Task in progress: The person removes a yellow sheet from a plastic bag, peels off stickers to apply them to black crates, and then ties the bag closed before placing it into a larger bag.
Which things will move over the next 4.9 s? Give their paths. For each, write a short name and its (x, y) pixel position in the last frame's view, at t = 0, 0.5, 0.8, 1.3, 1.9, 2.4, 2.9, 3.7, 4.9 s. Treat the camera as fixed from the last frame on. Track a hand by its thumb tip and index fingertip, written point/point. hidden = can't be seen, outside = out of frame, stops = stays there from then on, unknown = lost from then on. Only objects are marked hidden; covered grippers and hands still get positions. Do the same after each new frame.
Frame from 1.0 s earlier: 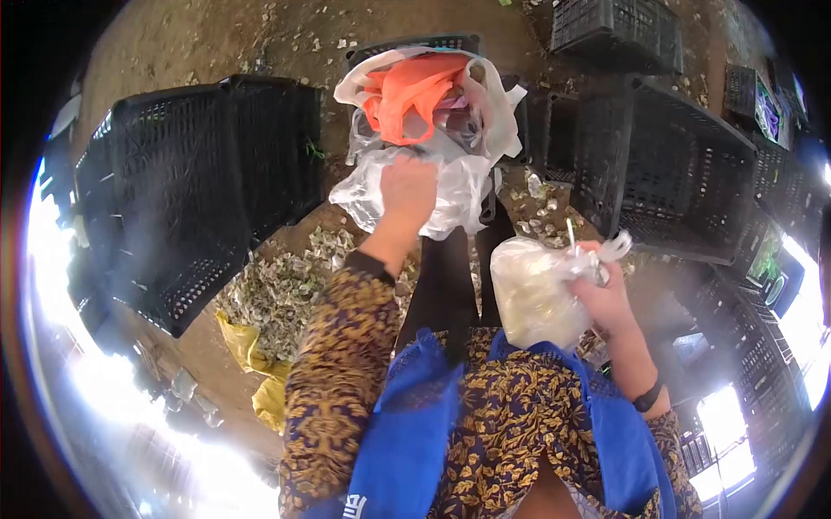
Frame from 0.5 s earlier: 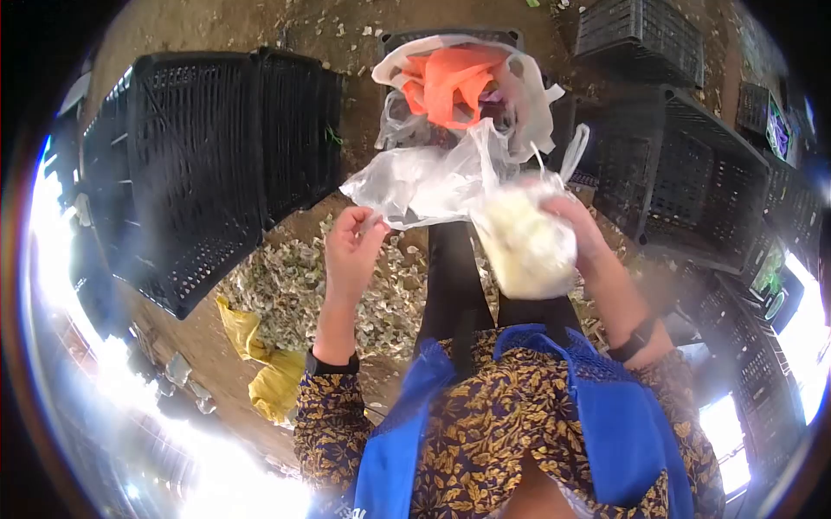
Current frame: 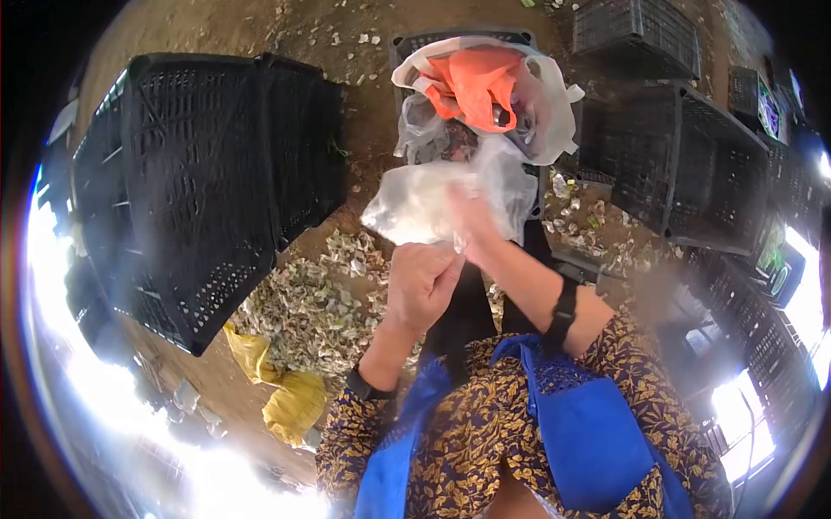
small knotted bag with pale yellow contents: (422, 205) (395, 212) (395, 213) (529, 193) (492, 97) hidden hidden hidden hidden
translucent white plastic bag: (444, 199) (426, 202) (412, 208) (549, 219) (499, 124) (512, 112) (522, 102) (522, 109) (520, 89)
orange bag: (473, 84) (473, 84) (473, 84) (473, 84) (471, 42) (481, 61) (463, 72) (436, 79) (469, 59)
left hand: (457, 259)/(452, 263) (377, 257)/(383, 239) (454, 291)/(459, 273) (466, 160)/(438, 102) (453, 15)/(459, 27) (501, 122)/(499, 96) (501, 116)/(496, 91) (471, 116)/(459, 92) (519, 144)/(523, 134)
right hand: (448, 185)/(455, 184) (470, 218)/(505, 168) (417, 224)/(433, 178) (620, 233)/(599, 208) (528, 106)/(518, 92) (475, 62)/(476, 56) (558, 146)/(582, 118) (567, 147)/(560, 149) (548, 124)/(537, 149)

